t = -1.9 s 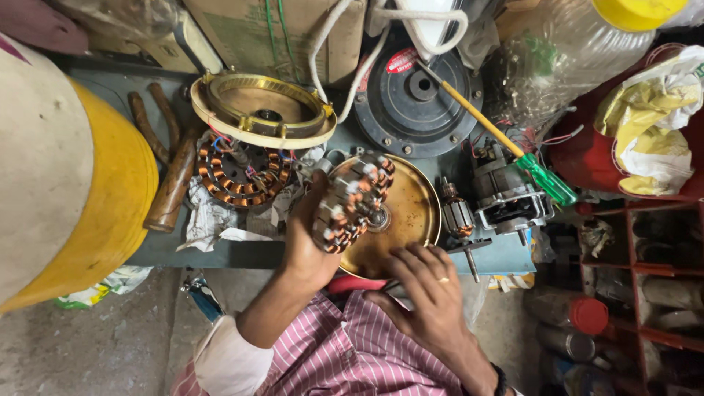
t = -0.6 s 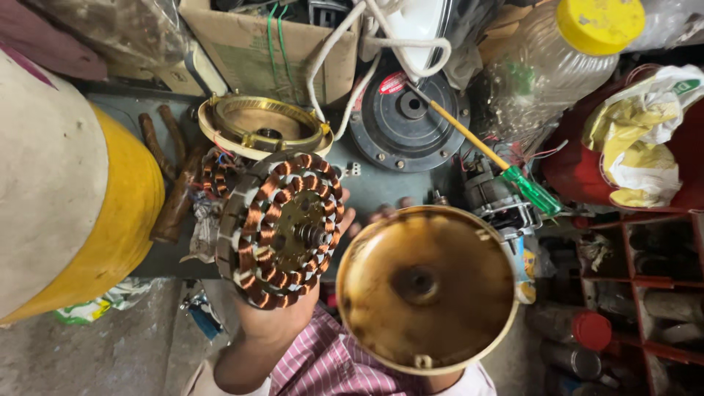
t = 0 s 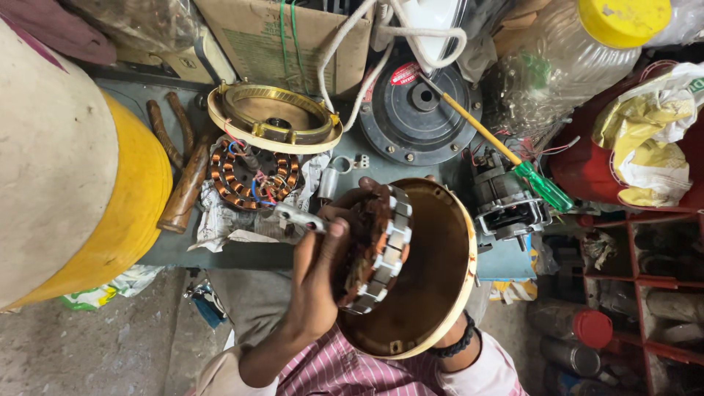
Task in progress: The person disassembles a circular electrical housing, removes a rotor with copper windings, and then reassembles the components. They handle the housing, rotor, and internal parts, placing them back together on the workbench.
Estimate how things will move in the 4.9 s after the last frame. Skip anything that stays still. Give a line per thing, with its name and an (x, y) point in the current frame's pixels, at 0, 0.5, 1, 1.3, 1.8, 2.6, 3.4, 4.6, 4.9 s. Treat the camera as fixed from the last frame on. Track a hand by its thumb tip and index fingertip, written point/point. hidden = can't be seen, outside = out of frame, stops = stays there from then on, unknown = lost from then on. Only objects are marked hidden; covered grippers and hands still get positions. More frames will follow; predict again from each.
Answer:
copper-wound stator with shaft: (372, 249) (389, 253) (392, 251) (388, 250) (381, 223) (373, 205) (382, 204) (384, 220) (383, 219)
round motor housing bowl with brassy interior: (412, 270) (421, 267) (413, 263) (405, 261) (377, 229) (380, 222) stops
left hand: (336, 221)/(369, 201) (359, 229)/(380, 224) (380, 238)/(379, 235) (379, 242)/(377, 235) (381, 220)/(363, 190) (376, 262)/(362, 175) (384, 258)/(371, 181) (381, 219)/(401, 199) (411, 228)/(376, 202)
right hand: (424, 244)/(379, 246) (429, 243)/(377, 243) (438, 223)/(378, 220) (421, 218)/(362, 220) (454, 214)/(412, 199) (396, 250)/(399, 198) (404, 243)/(403, 193) (445, 263)/(444, 243) (444, 263)/(445, 247)

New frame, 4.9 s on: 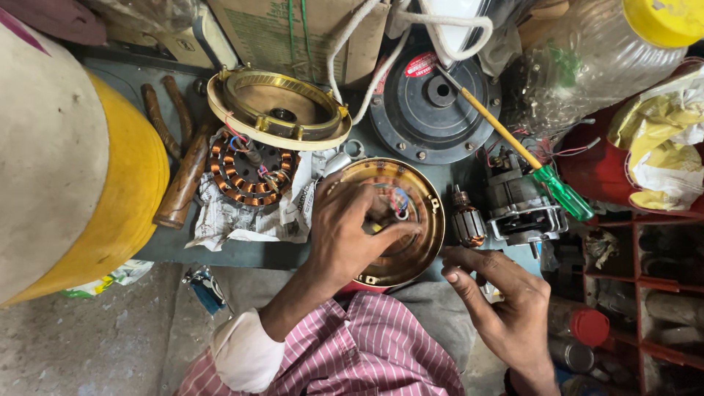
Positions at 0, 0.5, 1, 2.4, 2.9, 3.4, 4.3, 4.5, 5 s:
cream round motor cover: (278, 109) (278, 109) (278, 109) (288, 102) (428, 141) (416, 195) (404, 206) (392, 210) (390, 206)
left hand: (416, 230)/(382, 202) (394, 221)/(390, 198) (397, 218)/(399, 196) (269, 126)/(289, 103) (330, 218)/(316, 143) (358, 226)/(360, 204) (366, 208)/(378, 188) (378, 206)/(390, 188) (369, 218)/(377, 197)
right hand: (450, 269)/(452, 253) (452, 262)/(452, 248) (421, 246)/(431, 211) (522, 242)/(523, 226) (603, 199)/(623, 109) (527, 201)/(499, 227) (511, 196)/(459, 184) (495, 192)/(444, 190) (497, 187)/(444, 182)

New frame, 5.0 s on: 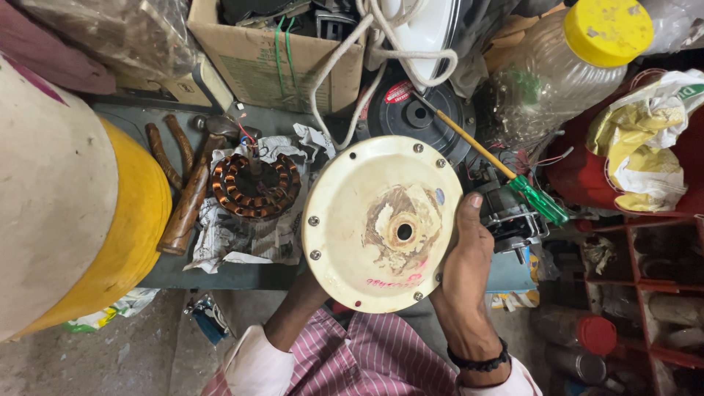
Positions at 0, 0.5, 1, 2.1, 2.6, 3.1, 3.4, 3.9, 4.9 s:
left hand: (362, 237)/(369, 216) (382, 248)/(388, 224) (370, 233)/(373, 209) (373, 236)/(371, 206) (377, 240)/(374, 208) (372, 241)/(369, 205) (376, 251)/(369, 213) (385, 244)/(376, 203) (294, 230)/(303, 211)

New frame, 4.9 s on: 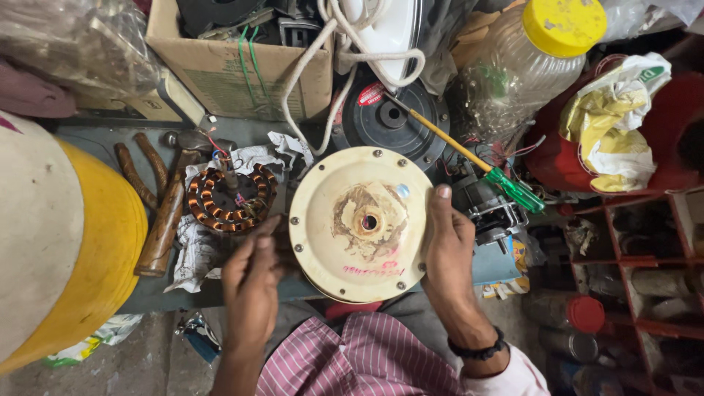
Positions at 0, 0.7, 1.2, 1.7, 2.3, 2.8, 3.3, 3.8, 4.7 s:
cream round motor cover: (362, 223) (363, 236) stops
left hand: (272, 241)/(281, 221) (306, 264)/(293, 235) (314, 273)/(296, 246) (391, 274)/(373, 191) (388, 272)/(374, 195) (387, 273)/(375, 195) stops
right hand: (444, 190)/(407, 206) (415, 204)/(415, 194) (412, 209)/(406, 195) (407, 217)/(404, 190) (407, 234)/(399, 192) (409, 237)/(401, 192) (502, 164)/(480, 172) (431, 159)/(426, 206) (573, 228)/(545, 272)

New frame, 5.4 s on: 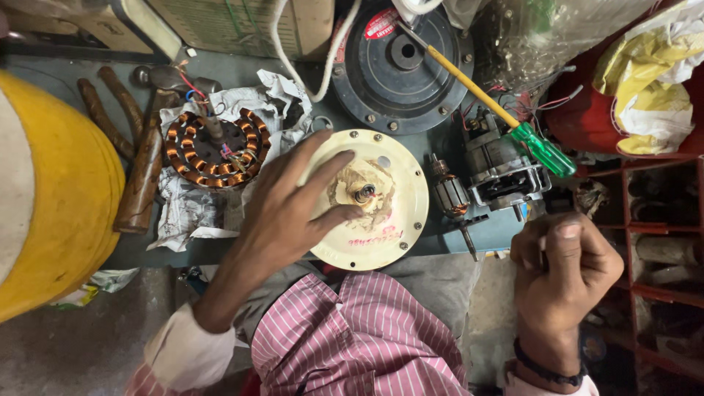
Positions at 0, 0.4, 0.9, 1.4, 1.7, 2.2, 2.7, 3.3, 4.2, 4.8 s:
round motor housing bowl with brassy interior: hidden hidden hidden hidden hidden (357, 260) (359, 218) (350, 205) hidden hidden
cream round motor cover: (362, 199) (362, 199) (362, 199) (362, 199) (358, 203) (350, 194) (346, 175) (340, 167) (357, 213) (356, 209)
small green-handled screwdriver: hidden (159, 292) (308, 292) (426, 158) (420, 157) (476, 159) (528, 185) (416, 205) (426, 208) (432, 209)
left hand: (358, 214)/(348, 154) (190, 248)/(182, 219) (344, 296)/(367, 227) (371, 280)/(378, 237) (355, 246)/(381, 225) (359, 263)/(344, 211) (340, 238)/(325, 175) (328, 224)/(310, 154) (361, 262)/(375, 248) (364, 286)/(361, 262)
right hand: (567, 224)/(531, 246) (491, 243)/(474, 241) (349, 309)/(344, 274) (438, 179)/(451, 163) (435, 172)/(444, 159) (488, 174)/(502, 152) (546, 175)/(550, 166) (439, 169)/(399, 180) (416, 208)/(414, 193) (420, 206)/(424, 183)

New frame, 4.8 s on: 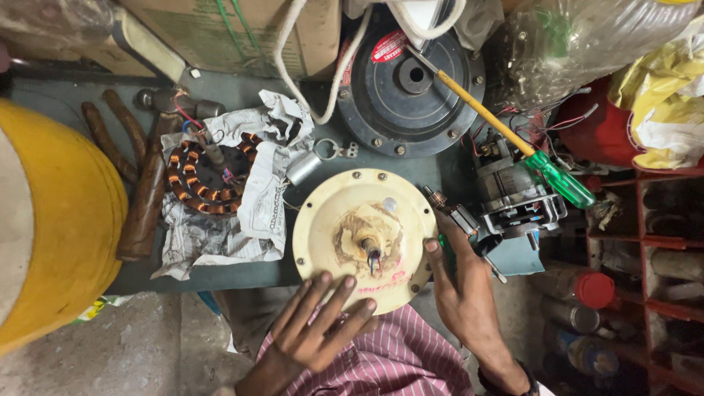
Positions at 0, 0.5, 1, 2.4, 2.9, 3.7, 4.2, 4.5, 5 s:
cream round motor cover: (364, 241) (351, 252) (344, 282) (380, 268) (376, 273) (375, 274) (370, 272) (356, 269) (360, 260)
small green-handled screwdriver: (443, 244) (435, 260) (424, 286) hidden hidden hidden hidden (450, 284) (463, 269)
dark copper-wound stator with wires: (210, 174) (210, 174) (210, 174) (227, 166) (226, 166) (164, 163) (102, 111) (84, 115) (92, 135)
crumpled newspaper sheet: (242, 212) (242, 212) (242, 212) (264, 187) (262, 185) (242, 134) (178, 97) (167, 102) (170, 116)
left hand: (372, 321)/(369, 298) (292, 282)/(277, 259) (286, 314)/(271, 301) (240, 220)/(237, 196) (276, 213)/(231, 186) (199, 158)/(175, 163) (126, 107)/(101, 92) (121, 144)/(26, 119) (269, 225)/(264, 208)
right hand: (431, 241)/(435, 215) (416, 256)/(425, 226) (408, 285)/(416, 255) (447, 271)/(451, 252) (448, 270)/(451, 251) (445, 272)/(448, 252) (445, 271)/(450, 251) (437, 268)/(449, 245) (451, 244)/(470, 227)

